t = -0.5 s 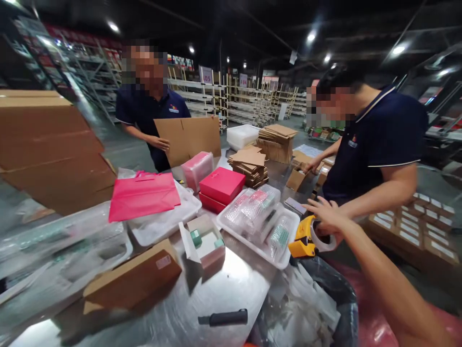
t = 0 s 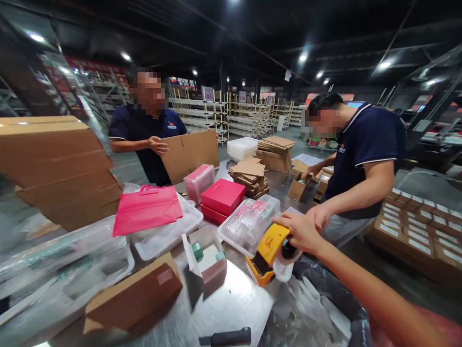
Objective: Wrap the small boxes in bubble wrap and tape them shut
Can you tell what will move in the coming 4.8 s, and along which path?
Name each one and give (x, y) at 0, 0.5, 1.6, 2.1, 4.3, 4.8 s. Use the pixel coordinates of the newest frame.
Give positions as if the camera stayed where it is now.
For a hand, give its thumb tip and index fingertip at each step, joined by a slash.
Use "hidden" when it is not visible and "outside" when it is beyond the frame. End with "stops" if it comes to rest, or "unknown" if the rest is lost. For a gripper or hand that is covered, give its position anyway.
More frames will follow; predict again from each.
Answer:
yellow tape dispenser: (274, 254) outside outside outside (237, 304) (242, 289)
right hand: (288, 234)/(270, 221) outside outside outside (247, 322)/(234, 309) (254, 299)/(243, 296)

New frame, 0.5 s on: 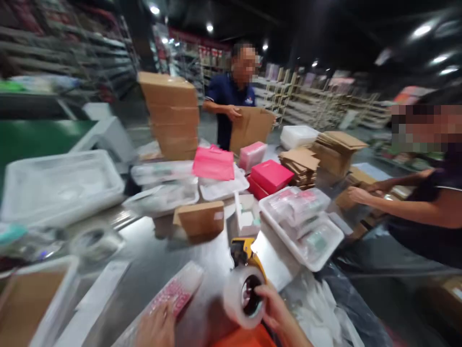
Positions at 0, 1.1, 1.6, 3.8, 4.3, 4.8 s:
bubble-wrapped bundle of red and green boxes: (170, 301) (150, 309) (147, 307) hidden hidden (264, 254)
yellow tape dispenser: (245, 281) (167, 292) (170, 296) (271, 263) (272, 256) (286, 253)
left hand: (172, 309)/(182, 295) (153, 312)/(163, 306) (154, 309)/(144, 277) unknown
right hand: (253, 290)/(249, 283) (163, 312)/(171, 285) (169, 319)/(174, 292) (277, 280)/(269, 265) (281, 269)/(272, 261) (295, 252)/(282, 243)

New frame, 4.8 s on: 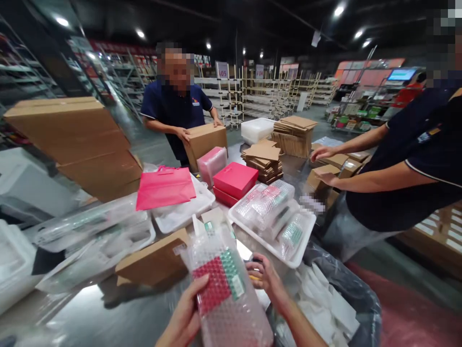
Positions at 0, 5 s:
bubble-wrapped bundle of red and green boxes: (224, 286) (289, 235)
right hand: (261, 267)/(251, 257) (292, 210)/(297, 202)

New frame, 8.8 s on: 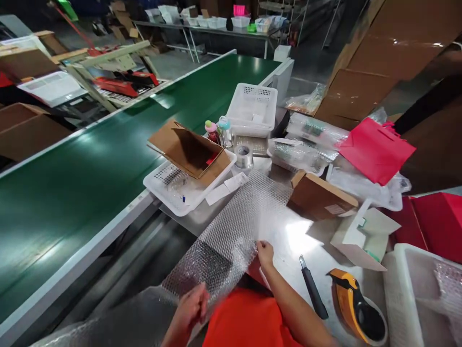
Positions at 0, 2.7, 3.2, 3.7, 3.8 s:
long bubble wrap sheet: (220, 243) hidden (216, 243) (204, 256) (199, 259)
small red box: (210, 161) (184, 170) (248, 208) (262, 216) (248, 220)
right hand: (255, 237)/(256, 245) (195, 173)/(206, 160) (257, 207)/(257, 203) (261, 219)/(270, 205) (250, 226)/(256, 207)

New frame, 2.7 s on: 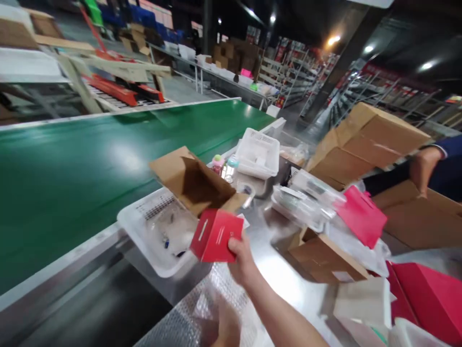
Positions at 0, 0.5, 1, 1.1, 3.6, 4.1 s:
long bubble wrap sheet: hidden (200, 322) outside outside hidden hidden
small red box: (217, 236) (261, 275) (266, 281) (251, 286) hidden hidden
right hand: (226, 239)/(229, 214) (270, 274)/(265, 264) (264, 285)/(271, 263) (250, 294)/(257, 265) (363, 306)/(355, 293) (342, 306)/(339, 298)

